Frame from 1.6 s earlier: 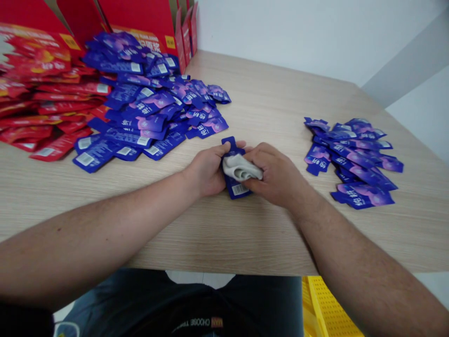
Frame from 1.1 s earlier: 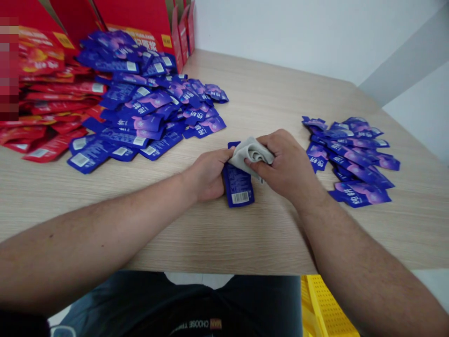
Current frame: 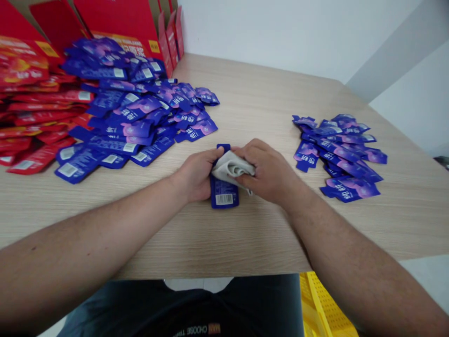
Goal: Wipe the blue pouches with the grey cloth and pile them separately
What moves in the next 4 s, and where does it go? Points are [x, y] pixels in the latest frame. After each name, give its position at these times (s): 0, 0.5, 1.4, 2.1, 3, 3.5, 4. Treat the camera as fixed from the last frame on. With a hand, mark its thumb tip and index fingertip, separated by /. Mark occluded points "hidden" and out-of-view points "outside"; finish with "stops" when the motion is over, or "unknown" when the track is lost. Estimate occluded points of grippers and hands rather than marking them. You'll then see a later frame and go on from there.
grey cloth: [232, 169] [223, 195] [230, 177] [229, 184] [236, 166] [232, 160] [229, 155]
blue pouch: [224, 183] [213, 162] hidden [145, 86] hidden hidden hidden
blue pouch: [351, 190] [351, 190] [351, 190] [351, 190] [351, 190] [351, 190] [373, 189]
left hand: [226, 150]/[239, 150] [210, 138]/[222, 136] unknown
right hand: [236, 175]/[229, 166] [229, 199]/[219, 194] [240, 184]/[227, 176] [238, 188]/[227, 185] [238, 170]/[236, 166] unknown

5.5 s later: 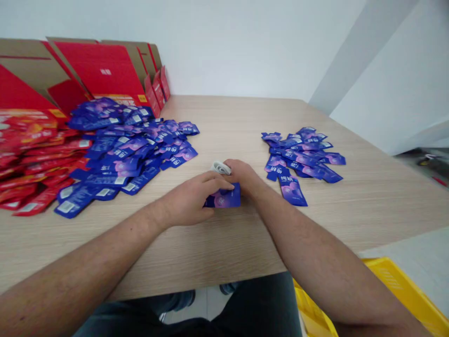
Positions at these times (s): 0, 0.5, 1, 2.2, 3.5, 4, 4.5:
grey cloth: [221, 168] [228, 171] [227, 172] [218, 172] [208, 198] [206, 187] [208, 184]
blue pouch: [225, 197] [221, 205] [224, 205] [205, 192] [198, 185] [203, 193] [204, 193]
left hand: [209, 206]/[235, 191] [195, 200]/[215, 181] [210, 196]/[198, 188] [202, 167]/[212, 175] [187, 162]/[202, 163] [199, 166]/[211, 169] [201, 166]/[213, 172]
right hand: [218, 176]/[220, 175] [223, 171]/[227, 171] [223, 173]/[227, 171] [210, 170]/[216, 166] [206, 209]/[205, 205] [206, 189]/[205, 182] [210, 190]/[206, 183]

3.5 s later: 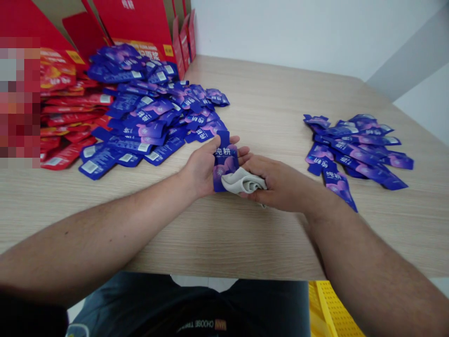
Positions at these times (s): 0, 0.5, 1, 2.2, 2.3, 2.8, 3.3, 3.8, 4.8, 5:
grey cloth: [243, 183] [240, 169] [244, 166] [257, 155] [269, 146] [240, 180] [249, 161] [256, 158] [251, 167] [250, 168]
blue pouch: [225, 165] [231, 175] [233, 176] [229, 168] [239, 166] [239, 166] [244, 179] [244, 181] [124, 99] [131, 104]
left hand: [219, 136]/[236, 139] [233, 143]/[248, 149] [236, 143]/[249, 152] [234, 149]/[240, 144] [240, 156]/[244, 148] [237, 152]/[235, 155] [239, 154]/[236, 157] [241, 156]/[237, 159] [94, 90]/[103, 98] [108, 102]/[99, 96]
right hand: [239, 195]/[239, 189] [241, 171]/[240, 162] [245, 173]/[242, 165] [251, 161]/[253, 153] [259, 152]/[263, 143] [245, 187]/[236, 179] [251, 170]/[246, 161] [252, 164]/[251, 156] [246, 172]/[246, 171] [246, 173]/[246, 171]

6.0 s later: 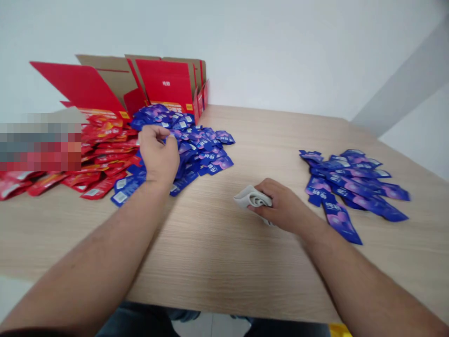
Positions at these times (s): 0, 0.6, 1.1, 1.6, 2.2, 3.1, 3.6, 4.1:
grey cloth: [253, 198] [306, 175] [303, 184] [297, 176] [276, 191] [268, 198] [268, 201] [265, 209]
blue pouch: [340, 221] [340, 221] [336, 216] [285, 184] [266, 195] [255, 205] [254, 208] [251, 207]
right hand: [252, 206]/[249, 200] [301, 172]/[304, 172] [297, 183]/[301, 186] [292, 173]/[292, 175] [272, 188]/[273, 190] [263, 193]/[265, 197] [261, 197]/[261, 199] [258, 206]/[256, 206]

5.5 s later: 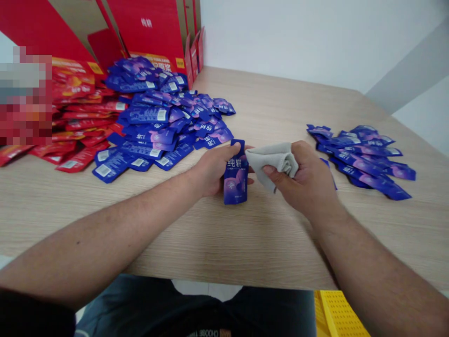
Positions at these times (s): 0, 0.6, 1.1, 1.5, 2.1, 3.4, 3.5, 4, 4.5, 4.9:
grey cloth: [272, 163] [240, 196] [255, 184] [267, 171] [250, 184] [252, 206] [253, 177] [255, 189] [268, 170] [276, 167]
blue pouch: [236, 177] [240, 212] [242, 210] [244, 217] [242, 195] [236, 190] [237, 195] [237, 192] [243, 190] [247, 194]
left hand: [244, 144]/[254, 152] [240, 148]/[250, 148] [238, 174]/[237, 168] [242, 187]/[231, 183] [242, 163]/[242, 167] [241, 160]/[241, 164] [242, 161]/[242, 165] [236, 164]/[240, 159] [232, 170]/[240, 165] [247, 170]/[245, 173]
right hand: [261, 168]/[263, 161] [246, 200]/[236, 194] [257, 189]/[255, 183] [264, 176]/[274, 172] [257, 192]/[248, 185] [257, 208]/[246, 206] [255, 189]/[248, 182] [256, 198]/[250, 192] [264, 174]/[265, 170] [266, 174]/[267, 165]

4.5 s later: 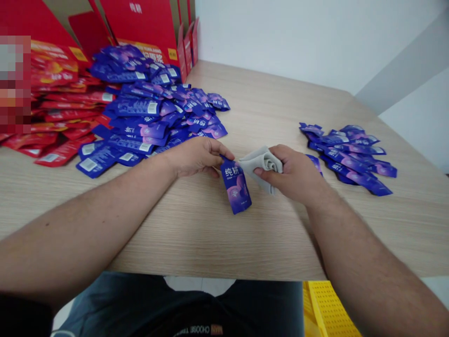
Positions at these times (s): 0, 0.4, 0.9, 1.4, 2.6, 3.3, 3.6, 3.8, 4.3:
grey cloth: [261, 166] [268, 162] [247, 199] [248, 201] [264, 169] [262, 169] [260, 171] stops
blue pouch: [236, 185] [240, 189] [237, 183] [233, 188] [229, 184] [213, 128] [223, 131] [233, 135] [233, 135]
left hand: [225, 166]/[233, 160] [240, 166]/[238, 169] [238, 161]/[236, 168] [238, 161]/[235, 167] [233, 151]/[231, 157] [200, 124]/[197, 122] [205, 131]/[196, 116] [206, 135]/[203, 121] [235, 174]/[242, 162]
right hand: [257, 170]/[258, 166] [259, 170]/[259, 161] [254, 201]/[244, 198] [253, 203]/[243, 199] [258, 179]/[259, 175] [258, 173]/[257, 170] [256, 176]/[255, 173] [256, 176]/[254, 173] [255, 178]/[251, 171]

